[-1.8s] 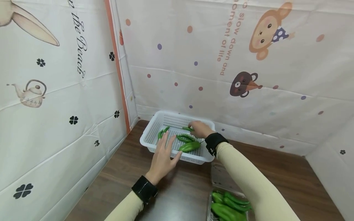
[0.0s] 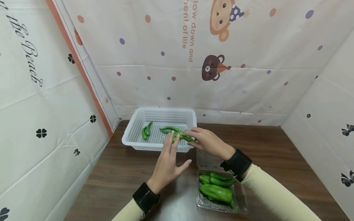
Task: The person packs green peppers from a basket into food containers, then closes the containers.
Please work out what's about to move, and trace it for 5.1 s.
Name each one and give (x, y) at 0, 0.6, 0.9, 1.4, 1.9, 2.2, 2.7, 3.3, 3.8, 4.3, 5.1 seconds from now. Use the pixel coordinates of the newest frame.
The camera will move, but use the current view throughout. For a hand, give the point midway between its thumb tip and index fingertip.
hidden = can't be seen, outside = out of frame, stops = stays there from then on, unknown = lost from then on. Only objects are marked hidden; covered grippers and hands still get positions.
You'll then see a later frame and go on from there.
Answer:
slim green pepper: (186, 138) (199, 146) (205, 150) (212, 160) (215, 173) (213, 181) (212, 192) (211, 198) (211, 199) (212, 199) (213, 203)
left hand: (185, 149) (192, 158) (195, 162) (199, 168) (201, 172) (204, 175) (207, 180) (207, 184) unknown
right hand: (187, 142) (201, 149) (207, 154) (212, 164) (215, 177) (214, 185) (212, 194) (212, 198) (214, 197) (213, 196) (200, 170)

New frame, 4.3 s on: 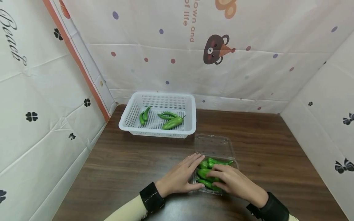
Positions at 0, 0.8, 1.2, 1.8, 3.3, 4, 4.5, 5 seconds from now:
left hand: (205, 172) (190, 149) (176, 137) (161, 128) (144, 122) stops
right hand: (212, 184) (199, 158) (183, 136) (169, 117) (166, 116) (165, 119) stops

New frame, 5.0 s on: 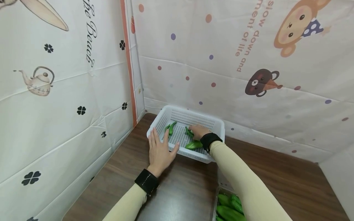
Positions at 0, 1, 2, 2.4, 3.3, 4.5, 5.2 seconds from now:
pair of thin curved green peppers: (189, 132) (190, 132) (190, 130) (193, 129) (202, 136) (223, 153) (233, 168)
left hand: (174, 137) (174, 137) (182, 138) (191, 142) (207, 153) (221, 170) (229, 184)
right hand: (192, 137) (193, 137) (192, 133) (194, 133) (202, 141) (225, 157) (235, 173)

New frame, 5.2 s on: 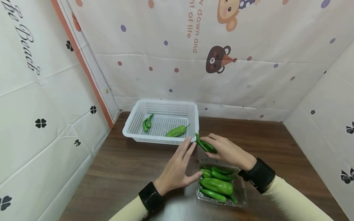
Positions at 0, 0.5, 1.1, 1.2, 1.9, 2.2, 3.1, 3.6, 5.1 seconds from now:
pair of thin curved green peppers: (205, 145) (211, 152) (218, 159) (218, 161) (217, 176) (216, 180) (211, 185) (209, 187) (210, 189)
left hand: (199, 160) (203, 166) (207, 176) (208, 178) stops
right hand: (205, 149) (210, 155) (217, 163) (218, 165) (216, 179) (215, 184) (213, 189) (211, 191) (212, 195)

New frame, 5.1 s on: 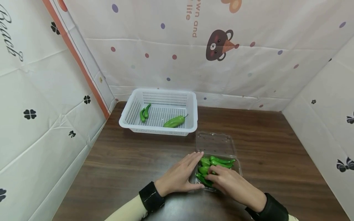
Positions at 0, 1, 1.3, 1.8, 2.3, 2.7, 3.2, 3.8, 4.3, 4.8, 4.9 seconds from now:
left hand: (205, 171) (189, 148) (176, 138) (159, 128) (150, 123) (147, 121) (140, 120) (138, 121) stops
right hand: (211, 186) (204, 147) (194, 131) (174, 118) (165, 114) (160, 112) (151, 114) (146, 114) (142, 113) (140, 116) (141, 117)

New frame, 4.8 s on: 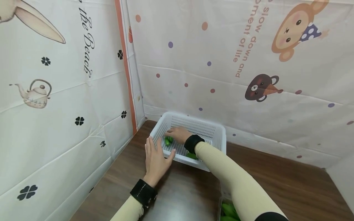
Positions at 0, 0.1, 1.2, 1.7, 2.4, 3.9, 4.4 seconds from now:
pair of short green peppers: (169, 141) (169, 141) (171, 143) (171, 142) (173, 139) (209, 148) (219, 157)
right hand: (168, 137) (169, 138) (172, 140) (173, 143) (175, 141) (208, 152) (218, 160)

